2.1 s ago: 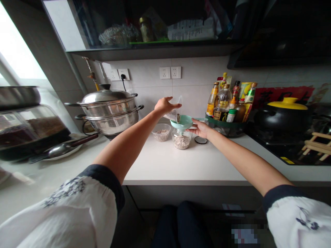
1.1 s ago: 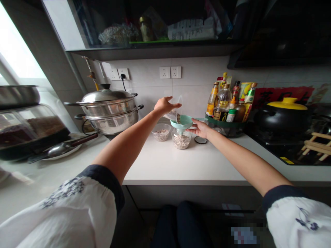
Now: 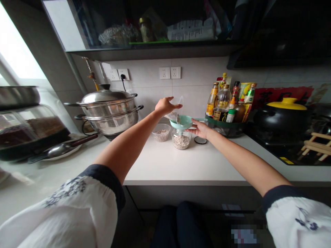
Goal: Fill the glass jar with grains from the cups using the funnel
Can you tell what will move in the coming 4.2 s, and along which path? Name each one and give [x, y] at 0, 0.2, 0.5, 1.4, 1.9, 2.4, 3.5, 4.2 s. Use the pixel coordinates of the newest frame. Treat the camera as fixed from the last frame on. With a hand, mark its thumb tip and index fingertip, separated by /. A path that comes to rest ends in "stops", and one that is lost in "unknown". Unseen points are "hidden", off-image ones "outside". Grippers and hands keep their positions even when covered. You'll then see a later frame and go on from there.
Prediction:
left hand: [182, 106]/[172, 98] [182, 106]/[172, 98] [182, 106]/[173, 98] [183, 106]/[173, 97] [183, 106]/[173, 97] [178, 103]/[168, 97] stops

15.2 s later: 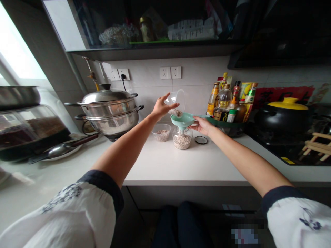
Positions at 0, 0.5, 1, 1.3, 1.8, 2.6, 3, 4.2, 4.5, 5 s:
clear plastic cup: [176, 103] [177, 105] [178, 106] [179, 105] [180, 104] [182, 107] [182, 102] [158, 110] [154, 120] [151, 142]
left hand: [179, 105]/[169, 93] [180, 108]/[172, 95] [180, 112]/[173, 97] [181, 113]/[175, 96] [182, 114]/[179, 95] [183, 118]/[182, 98] [182, 115]/[179, 95] [148, 108]/[148, 111] [143, 120]/[146, 121] [141, 139]/[144, 142]

